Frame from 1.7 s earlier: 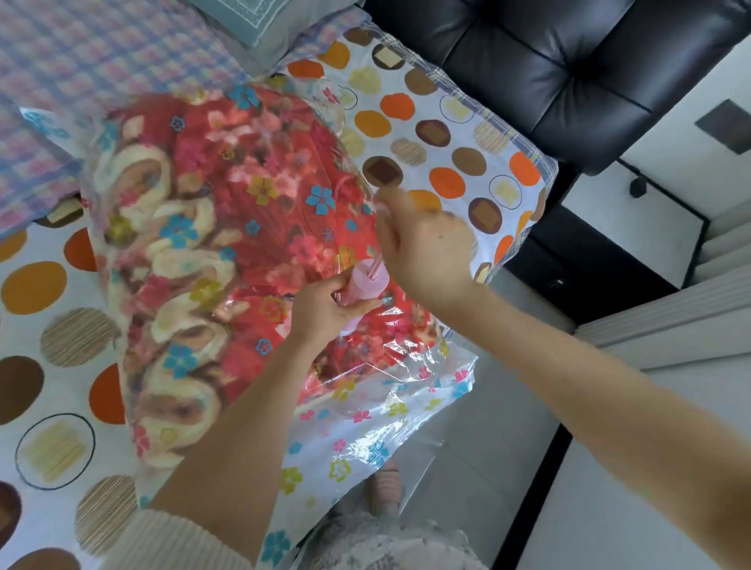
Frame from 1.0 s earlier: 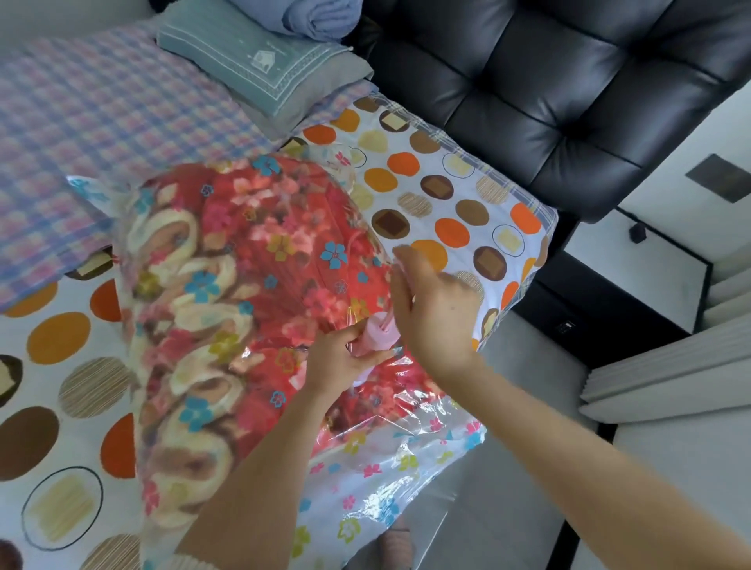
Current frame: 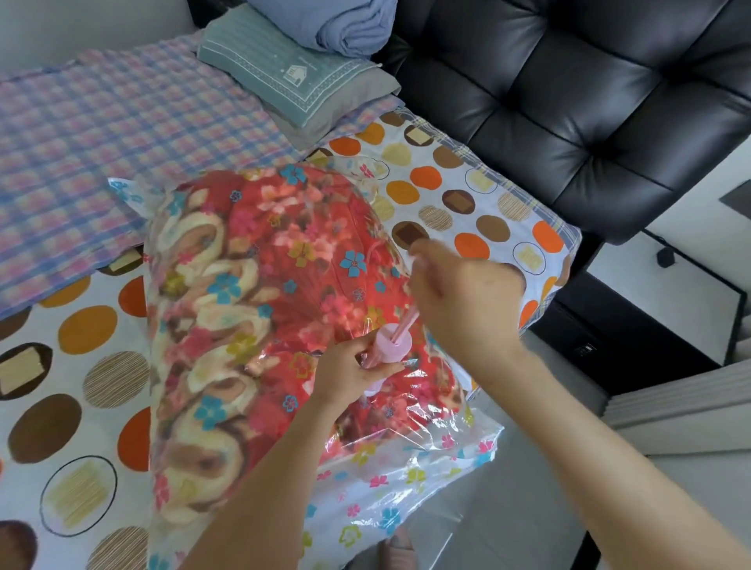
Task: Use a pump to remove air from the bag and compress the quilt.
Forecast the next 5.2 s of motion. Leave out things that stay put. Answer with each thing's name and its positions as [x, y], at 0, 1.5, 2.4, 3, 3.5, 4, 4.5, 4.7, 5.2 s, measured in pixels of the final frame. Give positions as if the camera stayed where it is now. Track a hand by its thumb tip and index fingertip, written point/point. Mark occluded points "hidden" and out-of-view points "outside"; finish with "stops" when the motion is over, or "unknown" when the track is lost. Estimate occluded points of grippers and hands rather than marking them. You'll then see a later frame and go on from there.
pink hand pump: [393, 342] [394, 342] [394, 343] [394, 346] [397, 343] [387, 347] [383, 354] [392, 341] [376, 356]
right hand: [430, 266]/[421, 272] [428, 266]/[424, 269] [433, 275]/[421, 273] [409, 300]/[407, 302] [438, 264]/[427, 260] [412, 304]/[406, 302] [391, 312]/[392, 305] [443, 253]/[430, 252] [389, 314]/[385, 307]

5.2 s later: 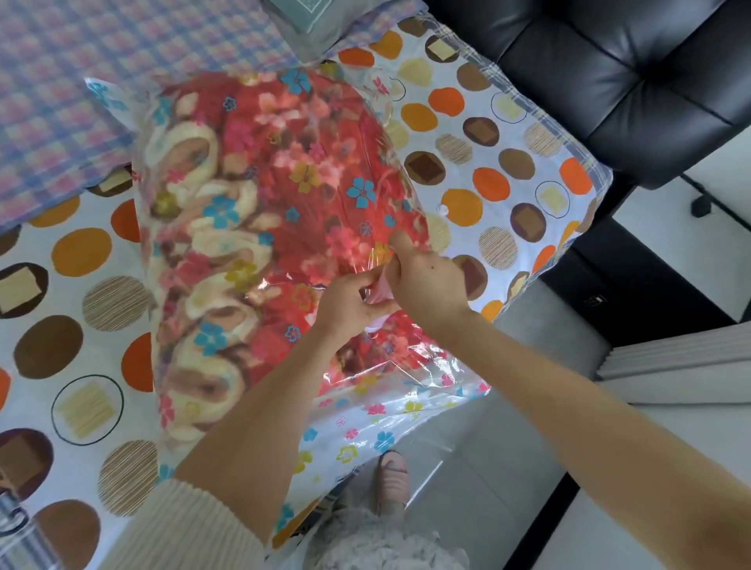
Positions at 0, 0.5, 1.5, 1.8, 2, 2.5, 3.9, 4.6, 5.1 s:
pink hand pump: [383, 288] [400, 267] [401, 269] [393, 266] [375, 288] [397, 272] [387, 296] [388, 296] [402, 282]
right hand: [399, 240]/[395, 233] [415, 199]/[413, 203] [431, 197]/[423, 200] [437, 152]/[432, 160] [389, 260]/[389, 242] [422, 207]/[422, 202] [413, 270]/[416, 257] [426, 253]/[419, 240] [419, 224]/[415, 219]

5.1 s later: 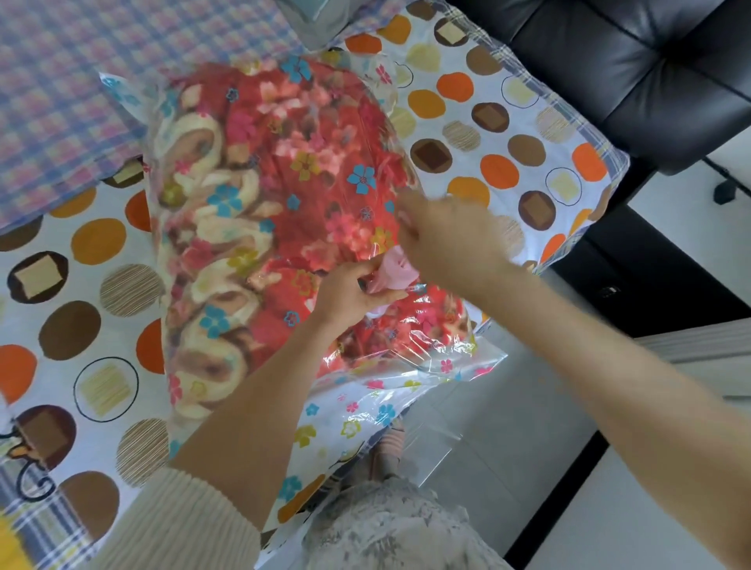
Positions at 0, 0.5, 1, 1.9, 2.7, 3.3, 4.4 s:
pink hand pump: [397, 269] [397, 260] [390, 268] [376, 281] [384, 272] [393, 265] [384, 275]
left hand: [401, 295]/[387, 270] [398, 293]/[385, 269] [398, 296]/[385, 270] [386, 297]/[380, 275] [391, 296]/[384, 272] [396, 293]/[389, 265] [399, 296]/[390, 276]
right hand: [410, 211]/[408, 207] [442, 145]/[425, 150] [416, 223]/[407, 226] [397, 254]/[393, 233] [404, 245]/[404, 231] [428, 206]/[410, 205] [405, 242]/[403, 243]

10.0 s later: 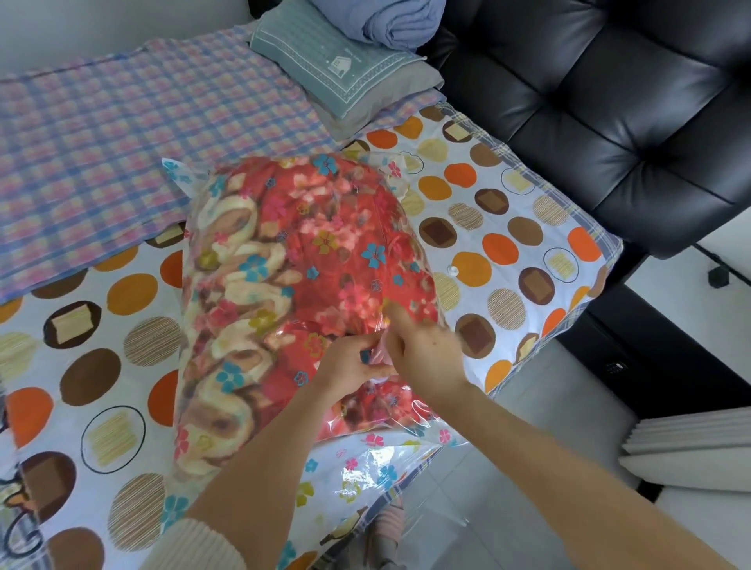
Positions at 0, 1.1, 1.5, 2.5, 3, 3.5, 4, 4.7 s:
pink hand pump: [383, 350] [387, 347] [382, 352] [394, 337] [378, 357] [379, 349] [386, 333] [388, 338]
right hand: [407, 321]/[394, 311] [408, 320]/[395, 315] [409, 332]/[399, 319] [423, 263]/[410, 257] [401, 329]/[391, 314] [396, 317]/[394, 309] [406, 261]/[400, 250] [401, 284]/[395, 277]

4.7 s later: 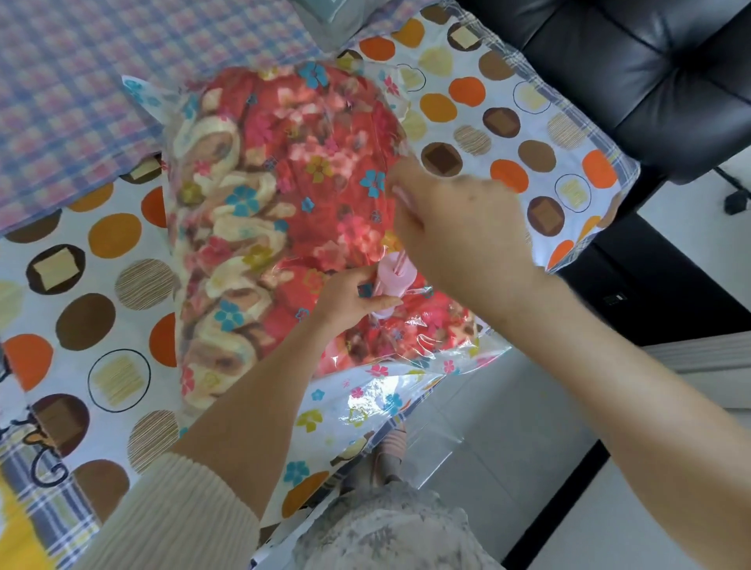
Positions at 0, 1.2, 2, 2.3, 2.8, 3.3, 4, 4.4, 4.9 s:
pink hand pump: [395, 271] [404, 266] [405, 267] [404, 268] [407, 272] [388, 286] [396, 277] stops
left hand: [396, 301]/[387, 282] [399, 298]/[390, 278] [401, 299]/[390, 276] [403, 299]/[392, 276] [401, 302]/[391, 279] [399, 305]/[391, 290] [398, 301]/[387, 280] [399, 303]/[389, 281] [408, 305]/[402, 276]
right hand: [412, 207]/[406, 198] [439, 181]/[427, 174] [459, 175]/[439, 157] [438, 186]/[425, 180] [453, 202]/[435, 193] [419, 254]/[414, 240] [428, 238]/[418, 236] [432, 240]/[418, 239] [418, 259]/[415, 261]

